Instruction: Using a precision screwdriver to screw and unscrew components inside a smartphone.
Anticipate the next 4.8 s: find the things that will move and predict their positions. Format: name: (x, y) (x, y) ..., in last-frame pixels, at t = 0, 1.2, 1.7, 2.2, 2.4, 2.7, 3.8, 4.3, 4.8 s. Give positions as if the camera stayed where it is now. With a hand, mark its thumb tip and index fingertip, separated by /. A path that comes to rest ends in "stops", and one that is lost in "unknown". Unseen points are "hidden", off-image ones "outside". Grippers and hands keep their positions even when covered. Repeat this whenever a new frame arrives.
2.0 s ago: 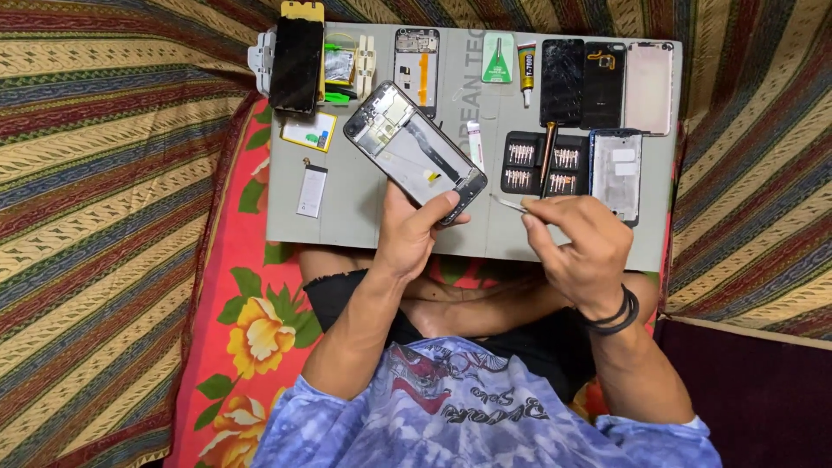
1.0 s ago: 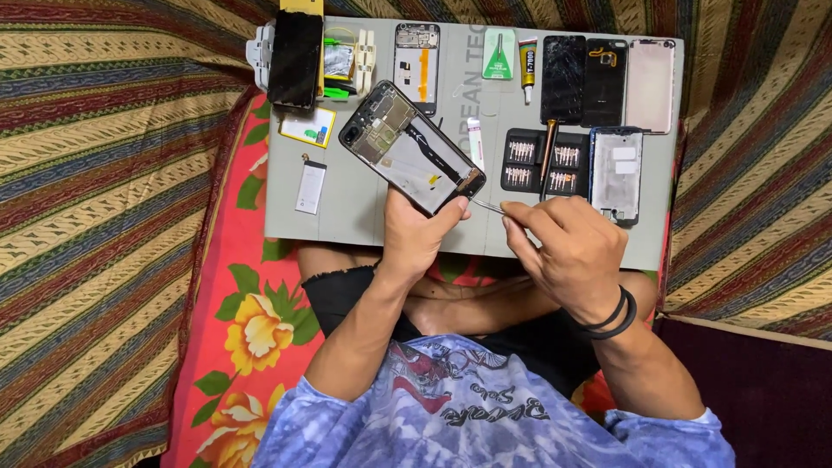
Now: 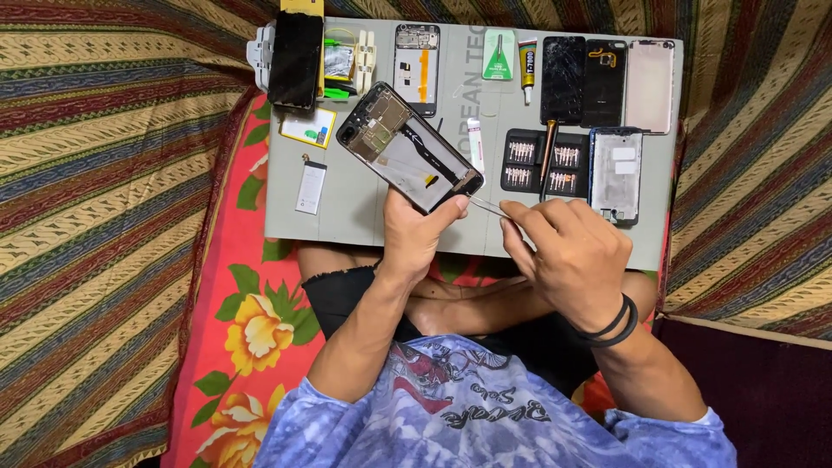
opened black smartphone with exposed internals: (410, 152) (381, 150) (382, 149) (392, 152) (394, 152) (400, 154) (413, 160) stops
curved metal tweezers: (491, 208) (467, 196) (467, 192) (484, 219) stops
left hand: (465, 200)/(437, 175) (436, 184)/(409, 166) (433, 183)/(409, 165) (428, 178)/(414, 171) (428, 176)/(416, 171) (434, 177)/(420, 174) (435, 180)/(427, 170) (428, 182)/(420, 171) (433, 183)/(426, 167)
right hand: (508, 213)/(511, 209) (471, 207)/(476, 198) (482, 202)/(489, 191) (541, 158)/(553, 153) (545, 153)/(553, 152) (551, 158)/(562, 153) (543, 160)/(549, 122) (538, 161)/(548, 127) (541, 156)/(542, 126)

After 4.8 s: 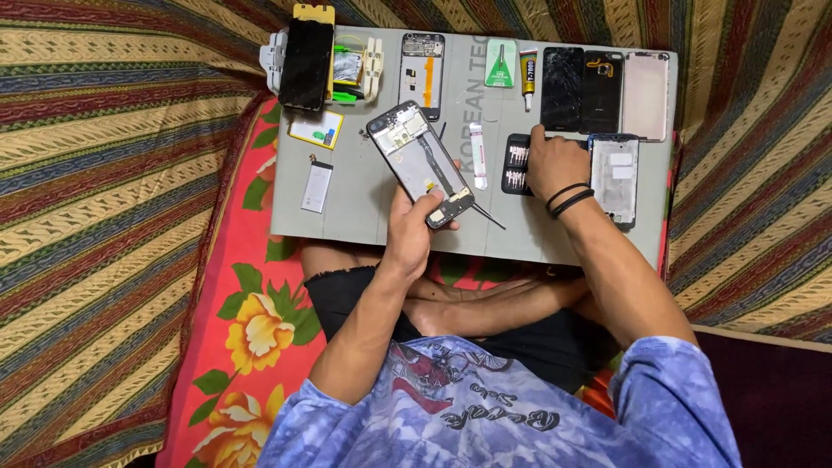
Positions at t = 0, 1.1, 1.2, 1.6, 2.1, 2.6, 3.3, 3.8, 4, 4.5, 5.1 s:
opened black smartphone with exposed internals: (420, 164) (433, 153) (431, 152) (427, 150) (431, 152) (432, 152) (453, 151) (473, 141) (477, 140) stops
copper precision screwdriver: hidden (554, 156) (535, 165) (507, 204) (501, 211) (501, 212) (504, 217) (527, 212) stops
left hand: (441, 184)/(434, 170) (452, 185)/(441, 150) (450, 181)/(440, 148) (418, 160)/(434, 151) (422, 161)/(441, 150) (425, 159)/(444, 150) (449, 163)/(465, 155) (459, 161)/(493, 148) (461, 161)/(496, 143) (465, 163)/(498, 141) (472, 166)/(498, 143)
right hand: (544, 163)/(545, 134) (568, 164)/(566, 147) (554, 178)/(544, 160) (522, 207)/(510, 198) (516, 212)/(508, 209) (517, 213)/(512, 209) (519, 210)/(518, 214) (535, 205)/(545, 209) stops

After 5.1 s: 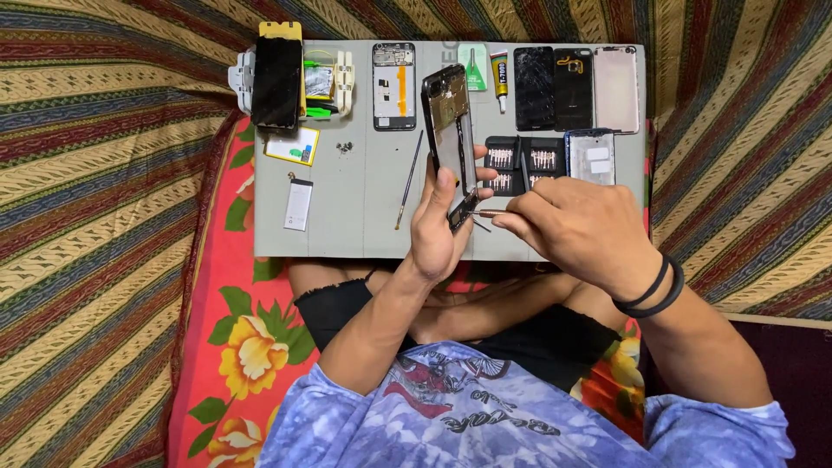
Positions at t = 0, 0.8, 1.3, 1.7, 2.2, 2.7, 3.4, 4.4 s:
opened black smartphone with exposed internals: (450, 143) (448, 142) (448, 143) (442, 142) (322, 166) (330, 187) (333, 175) (325, 174)
curved metal tweezers: (481, 225) (481, 225) (481, 225) (481, 225) (481, 225) (397, 186) (326, 124) (318, 123)
copper precision screwdriver: (495, 213) (489, 214) (486, 214) (480, 213) (467, 207) (458, 203) (423, 164) (419, 162)
left hand: (442, 170)/(465, 145) (442, 172)/(462, 142) (443, 172)/(458, 140) (438, 174)/(450, 137) (307, 176)/(337, 157) (323, 192)/(344, 181) (321, 193)/(351, 173) (314, 191)/(344, 169)
right hand: (506, 205)/(522, 208) (500, 204)/(514, 210) (492, 206)/(507, 212) (485, 207)/(497, 209) (456, 219)/(463, 205) (446, 209)/(454, 201) (417, 166)/(421, 167) (414, 164)/(419, 169)

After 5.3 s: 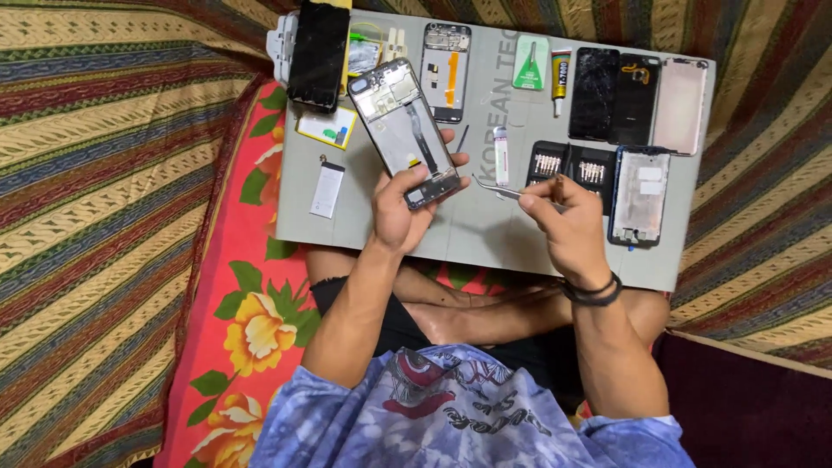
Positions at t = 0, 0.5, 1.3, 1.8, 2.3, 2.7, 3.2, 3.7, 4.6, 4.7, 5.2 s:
opened black smartphone with exposed internals: (406, 134) (433, 135) (444, 135) (447, 140) (444, 147) (440, 150) (437, 148) (440, 150) (430, 152) (430, 153) (432, 159)
curved metal tweezers: (502, 190) (532, 223) (539, 221) (540, 221) (541, 220) (537, 220) (535, 218) (538, 217) (532, 201) (520, 203) (495, 210)
copper precision screwdriver: (559, 190) (589, 214) (597, 214) (596, 214) (599, 214) (593, 213) (591, 211) (591, 214) (573, 222) (551, 221) (505, 218)
left hand: (422, 168)/(435, 134) (451, 182)/(460, 140) (459, 177)/(473, 149) (464, 181)/(481, 159) (490, 206)/(494, 167) (488, 210)/(473, 185) (495, 204)/(449, 158) (497, 198)/(443, 153) (490, 194)/(441, 162) (489, 192)/(440, 161) (472, 190)/(438, 160)
right hand: (522, 200)/(523, 199) (548, 227)/(545, 219) (556, 227)/(555, 220) (555, 227)/(553, 222) (559, 227)/(558, 222) (555, 227)/(553, 223) (552, 224)/(552, 221) (552, 224)/(551, 221) (539, 210)/(543, 209) (526, 211)/(532, 211) (495, 215)/(505, 214)

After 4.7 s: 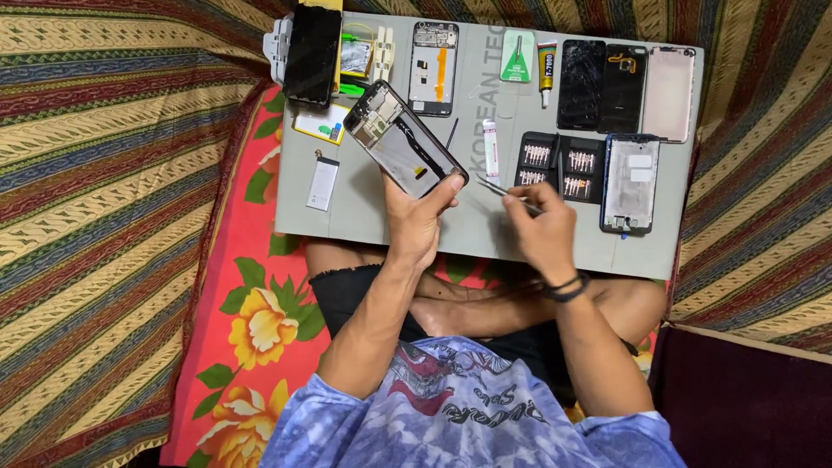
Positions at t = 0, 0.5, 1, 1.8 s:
curved metal tweezers: (498, 190) (478, 200) (476, 200) (488, 211)
copper precision screwdriver: (532, 208) (490, 208) (489, 207) (537, 181)
left hand: (464, 179)/(417, 152) (449, 178)/(416, 151) (444, 174)/(403, 139) (442, 198)/(408, 132)
right hand: (508, 199)/(514, 198) (480, 205)/(490, 204) (479, 209)/(489, 203) (528, 186)/(530, 165)

